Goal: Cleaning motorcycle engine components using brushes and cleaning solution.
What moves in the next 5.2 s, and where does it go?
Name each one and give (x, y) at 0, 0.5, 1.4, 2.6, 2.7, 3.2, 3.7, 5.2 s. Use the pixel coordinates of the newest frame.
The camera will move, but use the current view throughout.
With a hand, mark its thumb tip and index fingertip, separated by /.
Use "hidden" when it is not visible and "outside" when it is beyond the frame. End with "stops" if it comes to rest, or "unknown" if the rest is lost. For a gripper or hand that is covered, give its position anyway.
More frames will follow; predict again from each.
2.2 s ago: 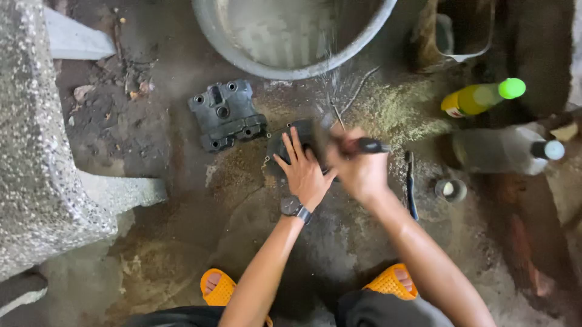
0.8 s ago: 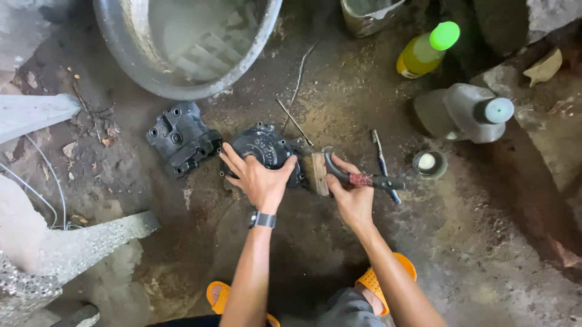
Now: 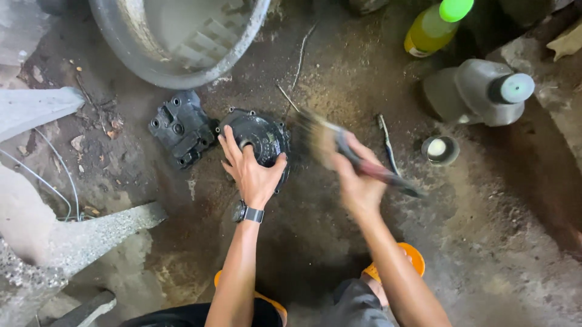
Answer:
round black engine cover: (255, 145) (248, 144) (257, 143) (262, 137) stops
wide paintbrush: (341, 150) (288, 137) (314, 102) (333, 94) stops
blue and white toothbrush: (389, 151) (389, 151) (389, 151) outside outside (326, 28) (304, 139) (281, 115)
left hand: (282, 156)/(257, 151) (280, 159)/(253, 154) (277, 173)/(255, 156) (285, 158)/(260, 153) (286, 156)/(259, 152) (287, 158)/(262, 153) (291, 152)/(263, 147) (287, 152)/(260, 147)
right hand: (334, 157)/(345, 135) (279, 144)/(283, 122) (307, 106)/(311, 81) outside outside outside (316, 169)/(315, 148) (305, 140)/(297, 128)

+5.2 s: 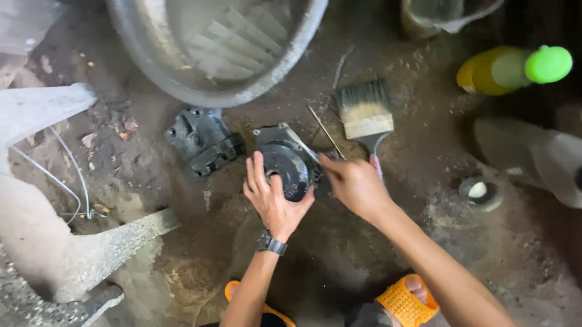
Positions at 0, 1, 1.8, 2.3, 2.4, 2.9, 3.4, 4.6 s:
round black engine cover: (286, 164) (284, 166) (282, 165) (281, 161) (283, 162) (293, 157) (286, 169) (321, 173)
blue and white toothbrush: (309, 151) (329, 189) (330, 192) (318, 194) (320, 206) (386, 179) outside (346, 186)
left hand: (310, 184)/(281, 177) (309, 185)/(279, 181) (309, 182)/(278, 180) (302, 176)/(280, 176) (301, 175)/(279, 176) (316, 185)/(287, 173) (286, 182)/(262, 145) (318, 179)/(313, 149)
right hand: (331, 175)/(324, 160) (344, 204)/(342, 188) (338, 213)/(336, 198) (323, 222)/(325, 206) (325, 224)/(326, 208) (394, 205)/(401, 188) outside (387, 180)/(371, 168)

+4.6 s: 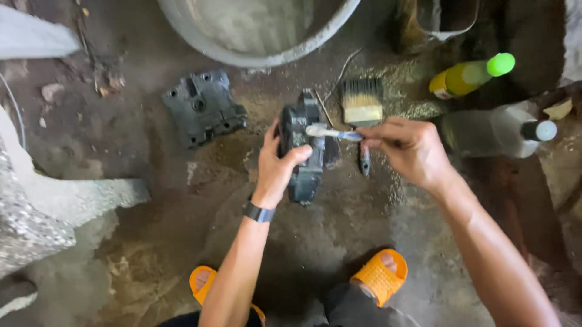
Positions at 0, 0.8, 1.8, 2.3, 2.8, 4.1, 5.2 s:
round black engine cover: (304, 147) (301, 140) (297, 139) (295, 141) (295, 140) (293, 124) (276, 128)
blue and white toothbrush: (347, 135) (356, 128) (336, 149) (337, 155) (322, 150) (332, 150) (331, 163)
left hand: (305, 148)/(296, 128) (304, 141)/(296, 126) (291, 128)/(270, 116) (286, 128)/(279, 116) (280, 132)/(284, 124) (293, 126)/(287, 114) (254, 115)/(262, 109)
right hand: (369, 142)/(359, 130) (374, 135)/(367, 123) (354, 163)/(350, 152) (357, 163)/(350, 152) (336, 173)/(335, 155) (367, 152)/(349, 140) (357, 172)/(346, 159)

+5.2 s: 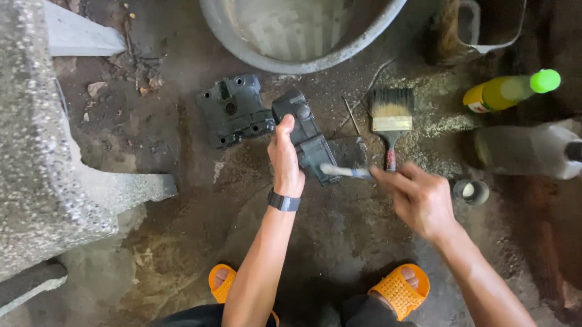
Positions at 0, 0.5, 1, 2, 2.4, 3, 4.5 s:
round black engine cover: (305, 136) (309, 127) (307, 132) (326, 152) (342, 156) (313, 151) (310, 143)
blue and white toothbrush: (358, 173) (366, 177) (392, 166) (363, 118) (495, 41) (474, 41) (340, 147)
left hand: (285, 122)/(291, 117) (288, 114)/(295, 112) (283, 115)/(296, 116) (334, 174)/(300, 132) (349, 156)/(332, 130) (321, 149)/(303, 135) (316, 133)/(297, 107)
right hand: (384, 184)/(374, 170) (406, 188)/(378, 171) (428, 180)/(409, 166) (349, 162)/(352, 142) (499, 75)/(516, 62) (493, 57)/(497, 58) (357, 168)/(356, 150)

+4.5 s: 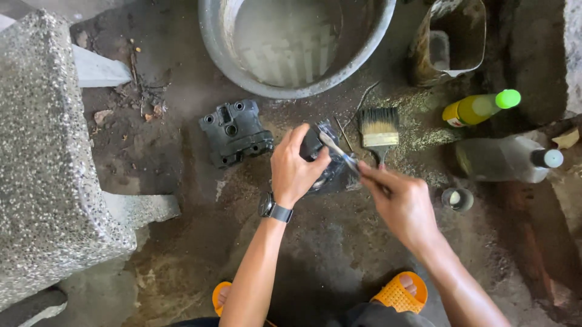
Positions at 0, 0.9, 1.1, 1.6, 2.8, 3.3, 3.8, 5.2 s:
round black engine cover: (320, 159) (327, 166) (321, 166) (290, 179) (298, 171) (306, 170) (304, 165) (317, 155)
blue and white toothbrush: (349, 161) (356, 157) (370, 162) (321, 195) (325, 179) (330, 170) stops
left hand: (326, 149)/(307, 126) (340, 159)/(318, 136) (332, 159)/(310, 138) (287, 184)/(266, 160) (300, 161)/(275, 150) (309, 155)/(284, 145) (308, 152)/(284, 143) (323, 154)/(305, 134)
right hand: (366, 180)/(364, 163) (372, 169)/(370, 155) (382, 179)/(380, 166) (333, 209)/(330, 200) (339, 206)/(334, 185) (359, 214)/(343, 174) (361, 197)/(344, 168) (348, 197)/(338, 176)

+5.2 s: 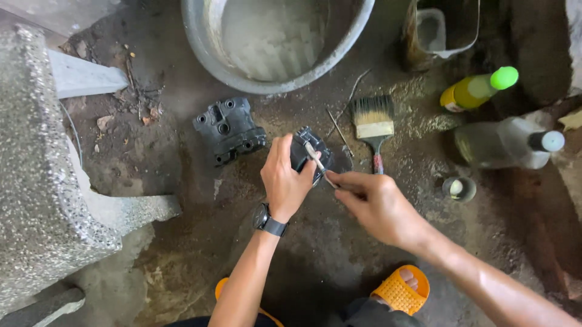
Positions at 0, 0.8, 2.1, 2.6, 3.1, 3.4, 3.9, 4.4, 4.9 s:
round black engine cover: (307, 156) (309, 158) (324, 164) (319, 169) (322, 170) (319, 167) (323, 160) stops
blue and white toothbrush: (322, 167) (326, 163) (365, 148) (368, 153) (360, 160) (355, 165) (345, 173) (352, 167) (344, 173)
left hand: (314, 155)/(293, 136) (317, 158)/(296, 134) (306, 169)/(294, 148) (301, 183)/(289, 156) (319, 192)/(299, 161) (320, 188)/(298, 154) (325, 181)/(305, 142) stops
right hand: (339, 198)/(330, 176) (352, 201)/(337, 170) (363, 163)/(364, 150) (365, 173)/(370, 157) (447, 41)/(447, 40) (440, 38)/(444, 35) (363, 199)/(356, 176) (365, 197)/(357, 174) (357, 205)/(351, 186)

